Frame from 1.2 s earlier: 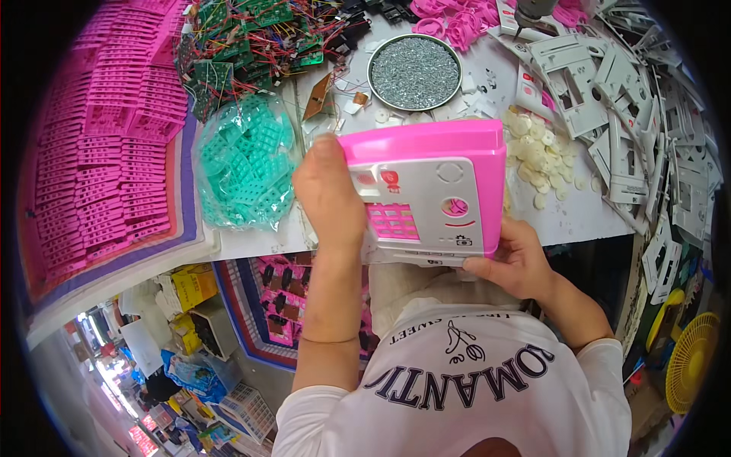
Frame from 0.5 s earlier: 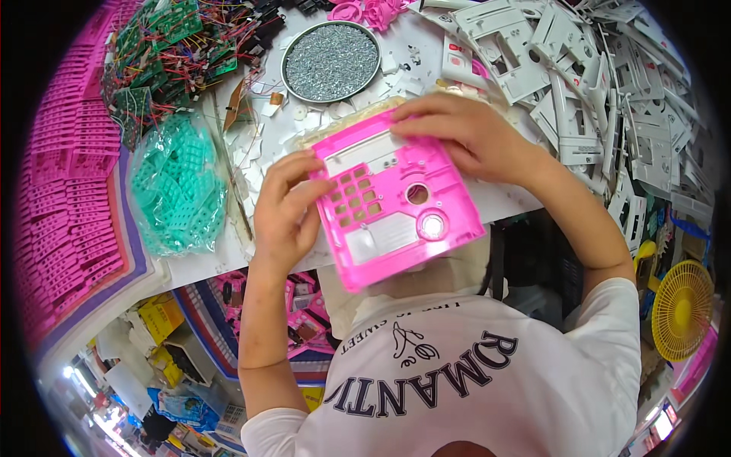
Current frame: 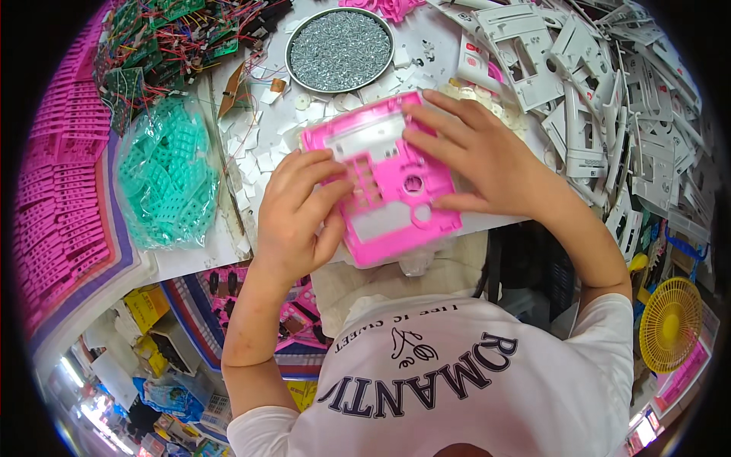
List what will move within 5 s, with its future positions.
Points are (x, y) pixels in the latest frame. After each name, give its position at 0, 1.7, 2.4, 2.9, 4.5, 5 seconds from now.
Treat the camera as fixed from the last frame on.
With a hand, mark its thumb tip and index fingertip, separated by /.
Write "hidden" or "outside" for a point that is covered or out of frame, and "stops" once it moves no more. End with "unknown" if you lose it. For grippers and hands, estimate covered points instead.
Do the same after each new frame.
gray electric screwdriver: hidden hidden hidden hidden (485, 155) (556, 28)
left hand: (332, 206)/(346, 183) (390, 227)/(396, 202) (359, 157)/(360, 132) (339, 38)/(322, 44) (404, 204)/(403, 183) (201, 180)/(191, 169)
right hand: (440, 199)/(412, 138) (414, 183)/(418, 172) (428, 149)/(439, 127) unknown

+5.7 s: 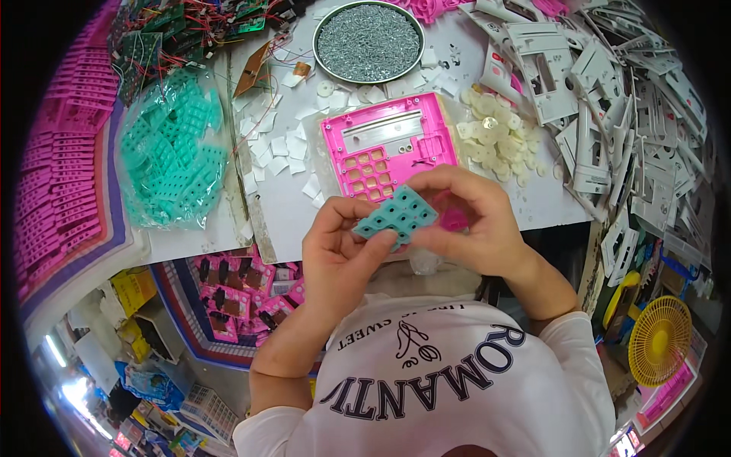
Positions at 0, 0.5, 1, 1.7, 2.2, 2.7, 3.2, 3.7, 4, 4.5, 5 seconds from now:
teal rubber keypad: (395, 217) (391, 256) (379, 254) (373, 183) (368, 178) stops
circuit board with wires: hidden hidden hidden hidden hidden hidden (141, 60) (129, 74) (178, 81) (330, 195) (303, 181)
left hand: (388, 237)/(372, 209) (370, 247)/(373, 227) (375, 265)/(371, 240) (320, 239)/(310, 214) (322, 232)/(317, 213) (314, 228)/(311, 209) (121, 59)/(111, 59) (103, 70)/(109, 72) (188, 90)/(164, 90) (338, 224)/(317, 183) (321, 201)/(329, 176)
right hand: (413, 245)/(406, 193) (424, 261)/(409, 261) (400, 257)/(394, 224) (381, 181)/(370, 160) (391, 188)/(376, 137) (397, 265)/(367, 183) (398, 264)/(371, 183) (402, 217)/(373, 173) (355, 207)/(322, 154) (347, 203)/(328, 176) (353, 163)/(341, 161)

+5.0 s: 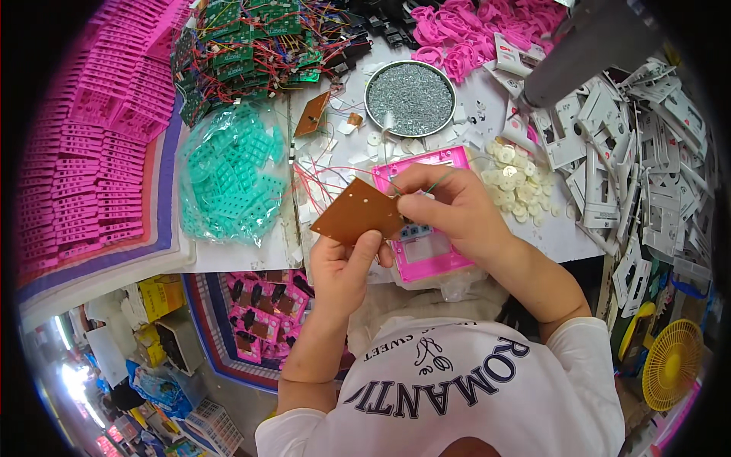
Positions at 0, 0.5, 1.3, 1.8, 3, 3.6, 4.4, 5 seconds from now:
circuit board with wires: (358, 215) (363, 273) (397, 290) (362, 278) (358, 240) (429, 273) (418, 215) (416, 214)
left hand: (371, 232)/(378, 212) (374, 262)/(374, 253) (391, 281)/(399, 260) (378, 265)/(378, 267) (361, 254)/(375, 231) (418, 293)/(429, 270) (397, 318)/(398, 277) (412, 280)/(414, 234)
right hand: (400, 203)/(389, 200) (438, 259)/(430, 251) (412, 263)/(406, 254) (400, 232)/(400, 239) (515, 279)/(518, 273) (442, 287)/(419, 258) (417, 211)/(411, 177) (432, 252)/(425, 217)

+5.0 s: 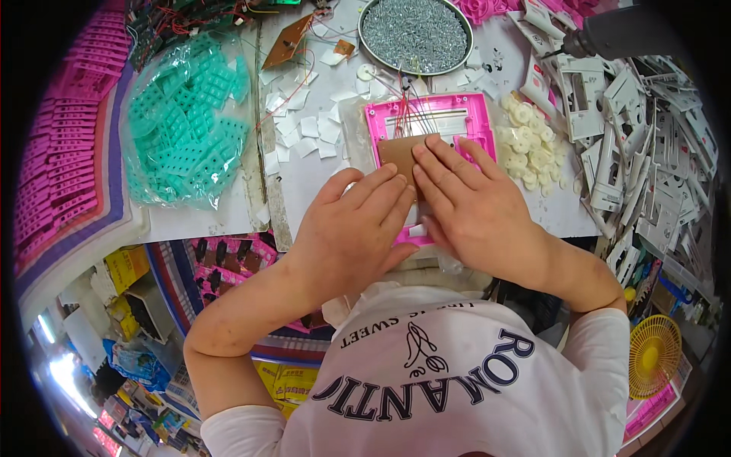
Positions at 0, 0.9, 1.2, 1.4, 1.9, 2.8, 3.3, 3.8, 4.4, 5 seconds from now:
gray electric screwdriver: (623, 34) (543, 17) (662, 208) (656, 218) (657, 185) (617, 152) (597, 139) (632, 204) (631, 189) (580, 265)
left hand: (403, 247)/(408, 192) (402, 3)/(381, 6) (456, 192)/(459, 184) (452, 201)/(452, 193) (469, 184)/(465, 166) (430, 41)/(422, 34) (406, 205)/(403, 206) (422, 195)/(422, 186) (420, 107)/(419, 87) (406, 35)/(393, 38)
right hand: (429, 215)/(423, 172) outside (642, 230)/(633, 150) (617, 280)/(608, 177) (627, 210)/(610, 132) (510, 156)/(512, 98) (429, 157)/(458, 125) (560, 268)/(536, 163) (575, 224)/(553, 142) (430, 261)/(444, 225)

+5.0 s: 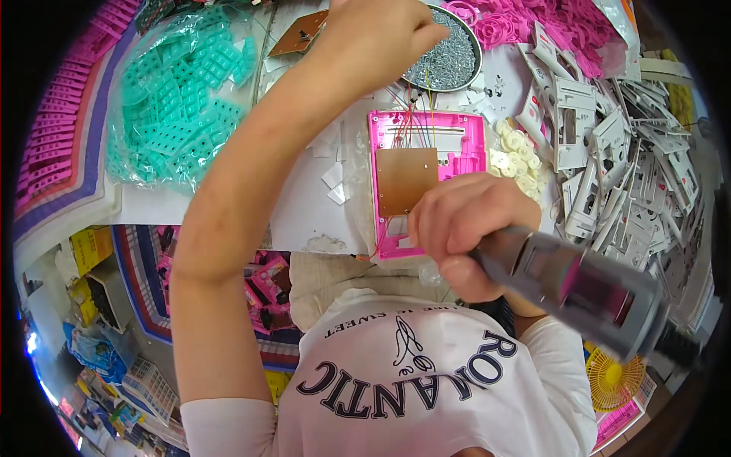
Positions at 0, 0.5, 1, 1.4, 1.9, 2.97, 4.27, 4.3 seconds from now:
gray electric screwdriver: (565, 286) (607, 261) (585, 174) (569, 168) hidden (652, 104) hidden hidden
white adhesive backing paper: (408, 242) (408, 242) (408, 242) (408, 242) hidden (420, 235) (424, 243) (423, 243)
left hand: (426, 48)/(411, 49) (396, 222)/(399, 214) (394, 235)/(386, 220) (400, 245)/(392, 227) (390, 230)/(400, 226) (410, 237)/(411, 235) (412, 247)/(409, 246) (411, 248)/(408, 246)
right hand: (434, 273)/(453, 241) (541, 346)/(523, 255) (442, 192)/(448, 144) (383, 189)/(401, 137) (447, 205)/(438, 182) (428, 245)/(433, 231) stops

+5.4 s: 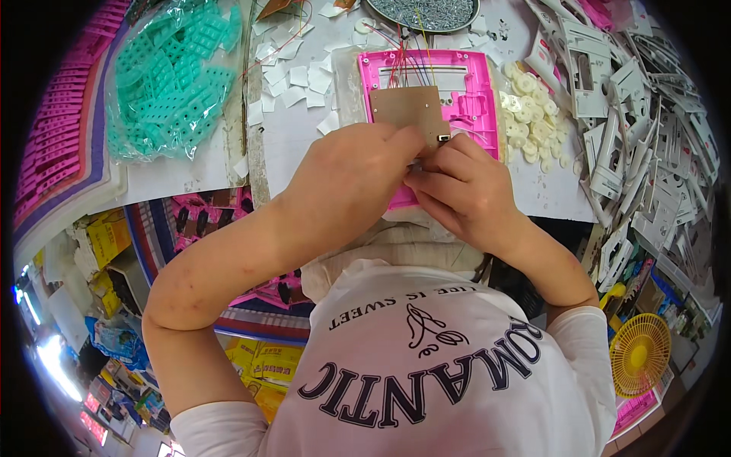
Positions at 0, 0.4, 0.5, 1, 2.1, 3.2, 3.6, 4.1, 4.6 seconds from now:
white adhesive backing paper: (409, 153) (401, 139) hidden hidden hidden hidden hidden hidden hidden
left hand: (400, 168)/(409, 153) (373, 121)/(368, 98) (328, 91)/(315, 72) (342, 182)/(337, 182) (412, 208)/(430, 188) (407, 221)/(426, 198) (440, 241)/(470, 198) (450, 232)/(473, 200) (408, 64)/(397, 51)
right hand: (421, 192)/(412, 181) (438, 201)/(417, 180) (439, 203)/(412, 178) (433, 217)/(406, 167) (512, 169)/(520, 127) (478, 207)/(488, 197) (481, 207)/(486, 194) (437, 76)/(451, 72) (427, 99)/(426, 87)

